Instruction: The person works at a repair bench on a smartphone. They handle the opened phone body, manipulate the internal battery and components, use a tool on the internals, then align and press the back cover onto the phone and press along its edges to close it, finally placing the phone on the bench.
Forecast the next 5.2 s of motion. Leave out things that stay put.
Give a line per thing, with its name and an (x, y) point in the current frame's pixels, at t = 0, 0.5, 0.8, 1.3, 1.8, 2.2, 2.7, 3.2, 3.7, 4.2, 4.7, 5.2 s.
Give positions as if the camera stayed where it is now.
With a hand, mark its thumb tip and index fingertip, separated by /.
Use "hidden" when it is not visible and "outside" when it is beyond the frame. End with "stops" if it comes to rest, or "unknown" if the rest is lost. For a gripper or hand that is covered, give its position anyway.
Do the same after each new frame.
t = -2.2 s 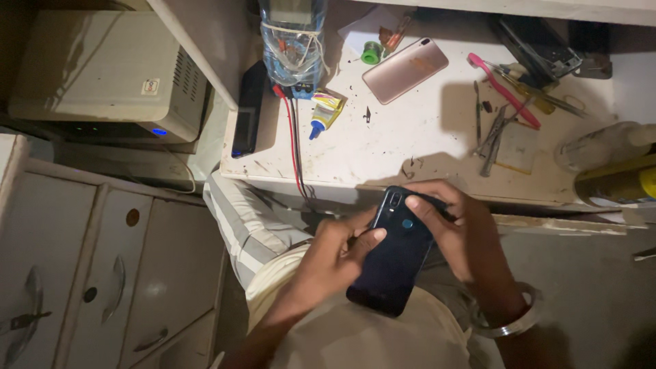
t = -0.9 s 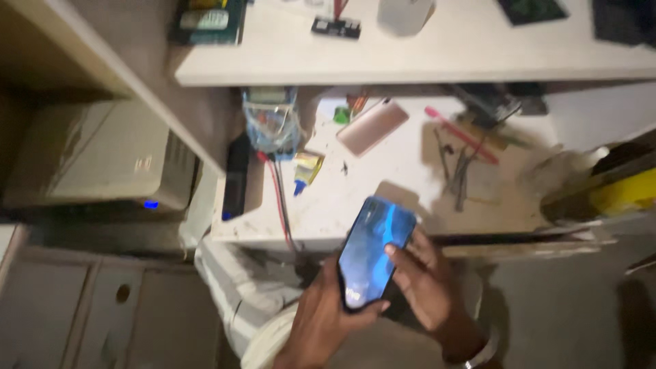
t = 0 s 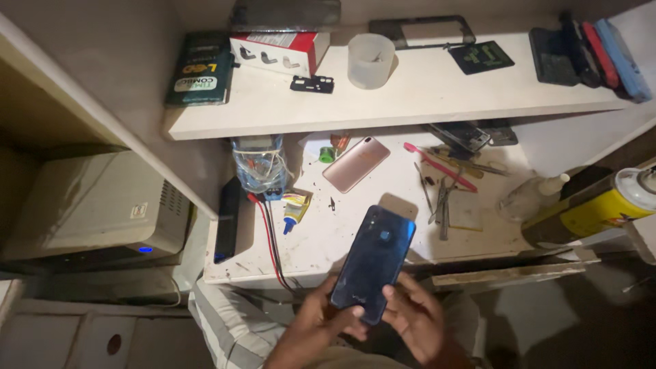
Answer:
dark blue Vivo smartphone with back cover: (373, 263) (378, 262) (380, 263) (391, 282) (389, 280) (393, 279) (394, 282) stops
left hand: (361, 310)/(359, 274) (351, 299)/(365, 287) (340, 291)/(360, 286) (349, 313)/(366, 296) (343, 312)/(354, 288) (352, 320)/(358, 287) (349, 318)/(358, 287) (358, 325)/(360, 288) (355, 323)/(361, 287) (352, 312)/(359, 293) (352, 310)/(359, 292) (364, 325)/(366, 298)
right hand: (390, 290)/(379, 274) (399, 285)/(379, 271) (396, 296)/(384, 273) (426, 248)/(415, 232) (426, 252)/(421, 228) (435, 243)/(426, 225) (437, 244)/(426, 225) (443, 245)/(430, 226) (438, 246)/(423, 226) (439, 242)/(425, 225) (436, 247)/(429, 229) (441, 246)/(435, 229)

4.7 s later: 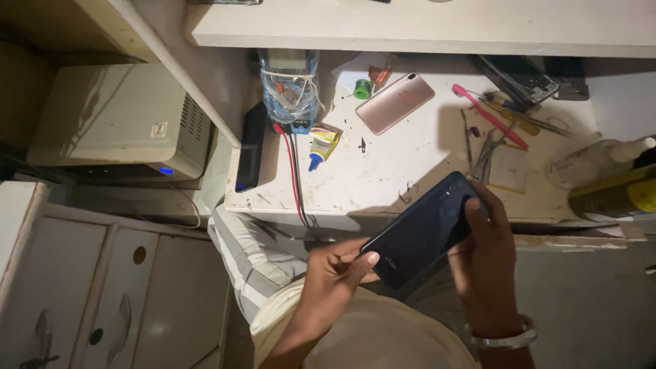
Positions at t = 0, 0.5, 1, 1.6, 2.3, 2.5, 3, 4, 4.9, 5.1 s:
dark blue Vivo smartphone with back cover: (421, 232) (427, 233) (424, 232) (425, 233) (421, 233) (422, 233) (421, 228) (431, 226) (405, 228) (404, 233)
left hand: (375, 256)/(382, 239) (385, 271)/(390, 246) (380, 261)/(388, 235) (379, 268)/(383, 230) (379, 261)/(380, 227) (374, 259)/(378, 227) (365, 240)/(373, 229) (362, 161)/(360, 138) (379, 245)/(384, 241) (371, 250)/(372, 234)
right hand: (476, 204)/(470, 184) (482, 203)/(478, 184) (469, 206)/(460, 190) (481, 201)/(463, 192) (476, 204)/(464, 192) (477, 205)/(464, 193) (475, 202)/(463, 189) (490, 210)/(480, 194) (454, 209)/(441, 185) (446, 213)/(435, 185)

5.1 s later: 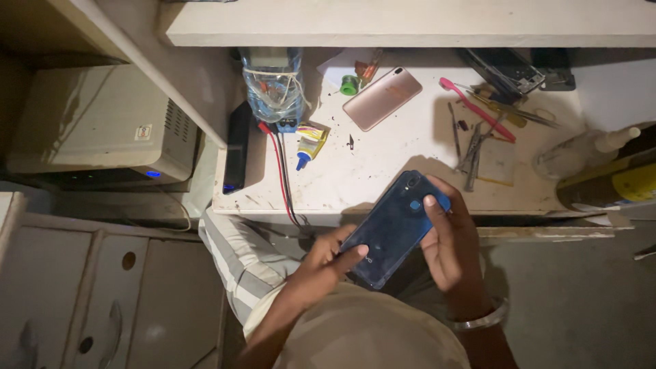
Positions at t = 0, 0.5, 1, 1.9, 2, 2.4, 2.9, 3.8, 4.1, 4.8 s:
dark blue Vivo smartphone with back cover: (394, 230) (391, 231) (397, 231) (397, 241) (394, 243) (397, 242) (389, 238) (424, 163) (451, 81) (431, 69)
left hand: (362, 248)/(363, 232) (366, 256)/(371, 234) (362, 259)/(376, 233) (365, 282)/(381, 239) (360, 263)/(383, 236) (363, 261)/(382, 238) (364, 249)/(371, 233) (387, 200)/(394, 165) (389, 197)/(381, 163) (384, 202)/(379, 176)
right hand: (433, 208)/(422, 181) (427, 202)/(417, 178) (429, 198)/(426, 179) (418, 204)/(418, 187) (418, 205)/(418, 187) (422, 204)/(418, 190) (438, 217)/(424, 190) (427, 196)/(423, 176) (436, 78)/(439, 82) (419, 63)/(429, 61)

